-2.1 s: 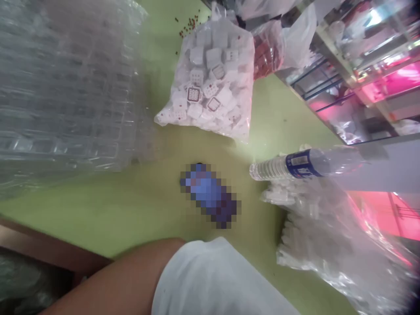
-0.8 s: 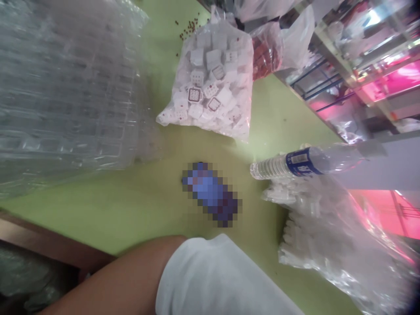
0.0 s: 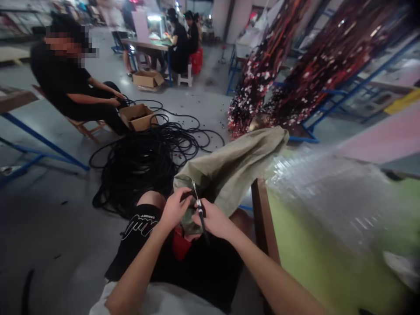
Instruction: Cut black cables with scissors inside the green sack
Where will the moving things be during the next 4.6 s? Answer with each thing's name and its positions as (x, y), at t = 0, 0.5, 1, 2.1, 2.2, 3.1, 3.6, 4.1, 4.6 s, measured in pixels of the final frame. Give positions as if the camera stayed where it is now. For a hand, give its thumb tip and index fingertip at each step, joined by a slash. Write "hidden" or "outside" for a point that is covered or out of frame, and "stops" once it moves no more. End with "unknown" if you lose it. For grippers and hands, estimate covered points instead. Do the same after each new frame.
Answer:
black-handled scissors: (199, 208) (204, 203) (197, 211) (202, 210) (200, 208) (202, 203) stops
right hand: (196, 218)/(196, 210) (195, 211)/(199, 203) (194, 223)/(195, 210) (200, 225)/(205, 218) (200, 224)/(203, 217) (201, 212)/(205, 211) (200, 209)/(205, 211) (198, 211)/(204, 212) (198, 207)/(202, 211)

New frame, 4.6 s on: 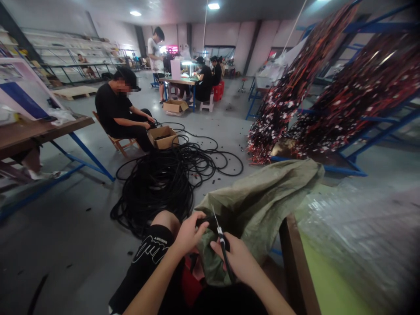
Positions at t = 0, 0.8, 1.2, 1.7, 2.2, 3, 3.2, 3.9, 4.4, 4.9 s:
black-handled scissors: (220, 234) (221, 233) (221, 234) (222, 235) (222, 236) (222, 237) (221, 239) (220, 242) (219, 243) (221, 239)
left hand: (206, 223)/(207, 218) (206, 224)/(206, 221) (205, 224)/(207, 219) (206, 225)/(207, 219) (204, 224)/(207, 218) (204, 223)/(207, 216) (203, 224)/(208, 219) (207, 228)/(210, 223) (203, 224)/(202, 235) (207, 225)/(209, 220)
right hand: (214, 242)/(219, 247) (215, 244)/(219, 242) (215, 244)/(219, 241) (216, 247)/(220, 241) (215, 246)/(219, 242) (214, 246)/(221, 244) (213, 248)/(220, 246) (211, 251)/(219, 250) (210, 255)/(215, 248) (213, 248)/(219, 244)

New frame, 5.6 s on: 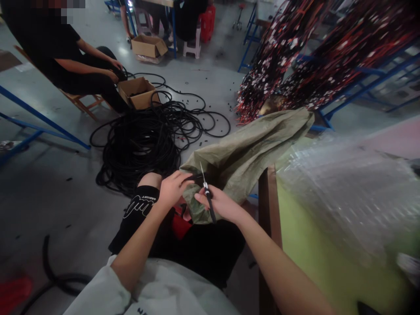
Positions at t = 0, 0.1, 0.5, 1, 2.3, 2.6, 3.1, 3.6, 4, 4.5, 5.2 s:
left hand: (191, 181)/(192, 176) (193, 182)/(193, 177) (187, 176)/(186, 185) (192, 180)/(191, 179) (191, 181)/(191, 177) (190, 180)/(191, 183) (192, 180)/(194, 180) (191, 181)/(193, 182) (187, 178)/(186, 191) (189, 179)/(192, 174) (189, 178)/(194, 177)

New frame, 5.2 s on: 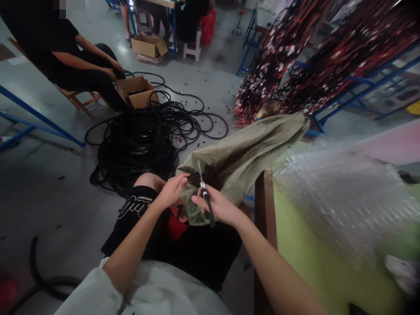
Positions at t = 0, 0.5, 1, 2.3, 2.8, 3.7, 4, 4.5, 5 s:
black-handled scissors: (204, 190) (205, 187) (202, 194) (204, 195) (208, 197) (203, 202) (204, 202) (204, 205) (202, 205)
short black cable piece: (191, 177) (191, 175) (185, 173) (184, 175) (181, 174) (175, 176) (173, 177) (178, 181) (180, 183)
left hand: (187, 178)/(191, 178) (187, 178)/(190, 176) (186, 177)/(188, 176) (185, 178)/(187, 173) (180, 177)/(184, 170) (172, 178)/(178, 173) (174, 180)/(178, 175) (175, 181)/(180, 177) (176, 183)/(183, 180)
right hand: (192, 199)/(199, 199) (193, 193)/(201, 197) (191, 204)/(199, 200) (199, 193)/(200, 206) (209, 188)/(201, 207) (199, 207)/(204, 216) (204, 203)/(201, 215) (205, 207)/(201, 219) (193, 218)/(202, 218)

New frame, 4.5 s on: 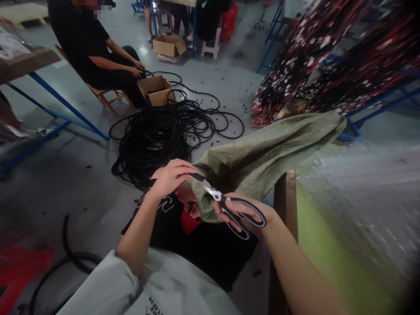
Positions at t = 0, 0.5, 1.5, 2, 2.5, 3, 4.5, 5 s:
black-handled scissors: (222, 200) (219, 201) (218, 195) stops
short black cable piece: (196, 176) (196, 178) (197, 173) (195, 172) (196, 169) (198, 169) stops
left hand: (192, 175)/(197, 172) (193, 178)/(199, 175) (198, 172)/(200, 173) (195, 173)/(196, 171) (198, 168)/(195, 171) (200, 169)/(196, 172) (204, 173)/(199, 168) (199, 171)/(199, 168)
right hand: (225, 202)/(219, 214) (210, 213)/(218, 214) (221, 203)/(223, 199) (218, 204)/(224, 199) (218, 201)/(223, 197) (212, 203)/(222, 199) (210, 204)/(218, 204) (207, 203)/(214, 198)

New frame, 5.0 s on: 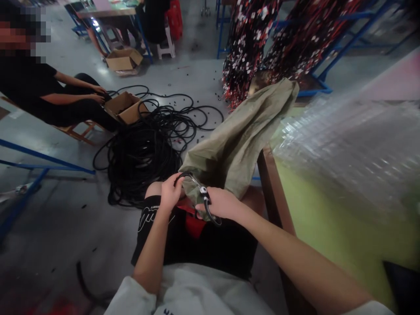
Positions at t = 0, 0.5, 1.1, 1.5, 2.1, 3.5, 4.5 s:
black-handled scissors: (205, 195) (202, 196) (204, 192) (206, 190) (201, 187) stops
short black cable piece: (183, 175) (183, 177) (188, 176) (192, 176) (174, 175) (184, 180) (187, 181)
left hand: (182, 178)/(183, 174) (183, 179)/(185, 184) (188, 177)/(192, 184) (192, 181)/(192, 180) (175, 173)/(178, 174) (187, 180)/(189, 176) (185, 177)/(187, 186)
right hand: (198, 206)/(205, 198) (196, 210)/(205, 203) (201, 204)/(209, 195) (200, 202)/(210, 196) (191, 197)/(201, 195) (193, 195)/(202, 199) (199, 200)/(201, 197)

